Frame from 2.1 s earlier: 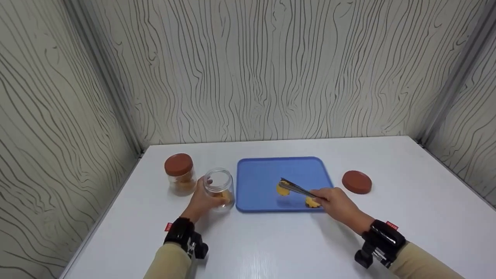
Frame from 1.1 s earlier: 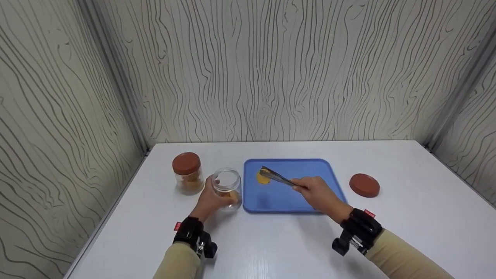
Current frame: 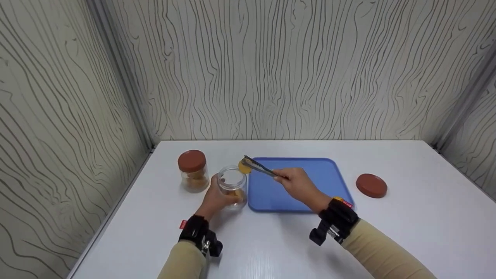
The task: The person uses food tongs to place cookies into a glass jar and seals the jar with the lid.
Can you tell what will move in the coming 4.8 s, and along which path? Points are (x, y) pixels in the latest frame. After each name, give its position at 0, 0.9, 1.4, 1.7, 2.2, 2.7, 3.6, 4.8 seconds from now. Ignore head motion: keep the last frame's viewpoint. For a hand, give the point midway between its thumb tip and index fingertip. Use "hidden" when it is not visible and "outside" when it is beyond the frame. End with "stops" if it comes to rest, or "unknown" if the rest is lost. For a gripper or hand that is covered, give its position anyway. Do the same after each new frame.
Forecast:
metal food tongs: (263, 169) (249, 169) (262, 169) (270, 168) (287, 170) (307, 174) (315, 177) (327, 183)
flat yellow cookie: (245, 167) (232, 180) hidden hidden hidden hidden hidden hidden
right hand: (279, 182) (264, 183) (276, 182) (284, 181) (301, 185) (321, 189) (329, 192) (342, 199)

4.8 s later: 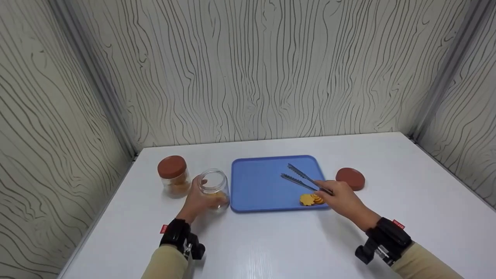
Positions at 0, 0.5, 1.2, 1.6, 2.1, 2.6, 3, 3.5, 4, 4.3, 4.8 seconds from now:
metal food tongs: (305, 180) (310, 182) (318, 187) (321, 191) (322, 195) (322, 199) (322, 201) (322, 201) (322, 200) (322, 198) (314, 193)
scalloped yellow cookie: (307, 200) (307, 200) (307, 200) (307, 200) (307, 200) (307, 200) (307, 200) (307, 197) (307, 195) (307, 194) (299, 190)
right hand: (320, 194) (324, 196) (332, 202) (335, 204) (336, 208) (335, 212) (336, 214) (336, 216) (338, 212) (337, 211) (331, 206)

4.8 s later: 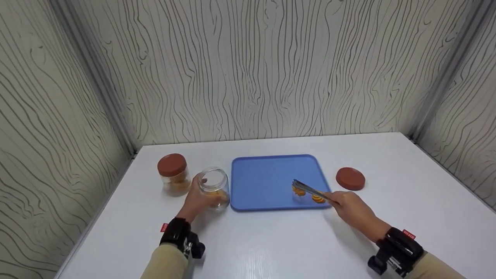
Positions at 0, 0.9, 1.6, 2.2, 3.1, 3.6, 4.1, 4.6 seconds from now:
metal food tongs: (314, 192) (291, 177) (276, 172) (263, 167) (243, 166) (235, 168) (228, 171) (225, 172)
scalloped yellow cookie: (299, 189) (276, 176) (260, 170) (249, 165) (228, 164) (221, 166) (215, 170) (212, 171)
right hand: (331, 206) (308, 192) (292, 185) (280, 181) (259, 179) (250, 180) (243, 182) (240, 184)

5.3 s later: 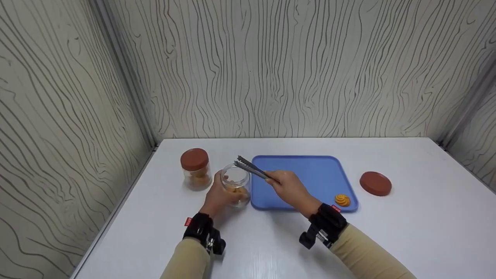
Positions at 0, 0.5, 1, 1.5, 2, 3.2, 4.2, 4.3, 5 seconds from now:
metal food tongs: (255, 170) (271, 170) (290, 174) (306, 177) (318, 180) (334, 182) (347, 187) (348, 188) (355, 193)
right hand: (270, 183) (286, 185) (306, 189) (323, 194) (332, 196) (349, 198) (364, 203) (365, 205) (371, 209)

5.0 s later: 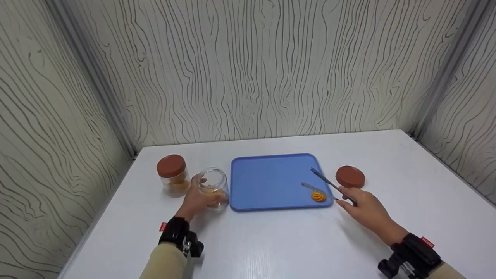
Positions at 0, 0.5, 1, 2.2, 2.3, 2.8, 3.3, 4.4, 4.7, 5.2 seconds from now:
metal food tongs: (329, 188) (333, 192) (335, 195) (335, 201) (334, 201) (335, 200) (335, 197) (321, 185) (317, 184) (308, 181)
swirled orange cookie: (319, 196) (319, 196) (319, 196) (319, 196) (319, 196) (319, 194) (318, 191) (304, 179) (300, 178) (291, 176)
right hand: (344, 203) (347, 206) (349, 209) (348, 214) (348, 214) (349, 214) (349, 211) (338, 200) (334, 199) (324, 196)

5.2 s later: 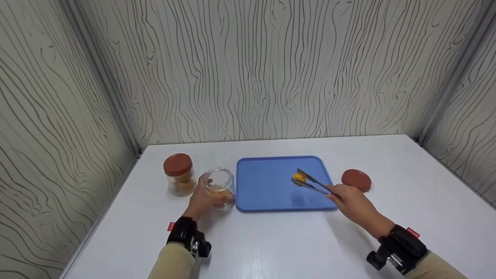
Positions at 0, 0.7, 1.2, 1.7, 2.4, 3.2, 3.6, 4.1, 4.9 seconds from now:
metal food tongs: (315, 184) (301, 181) (291, 179) (279, 175) (260, 172) (235, 172) (232, 173) (242, 173) (264, 170)
swirled orange cookie: (299, 177) (285, 175) (275, 172) (263, 168) (245, 166) (221, 169) (217, 170) (220, 194) (220, 194)
right hand: (331, 199) (318, 195) (307, 193) (295, 188) (276, 184) (251, 185) (247, 185) (257, 185) (280, 184)

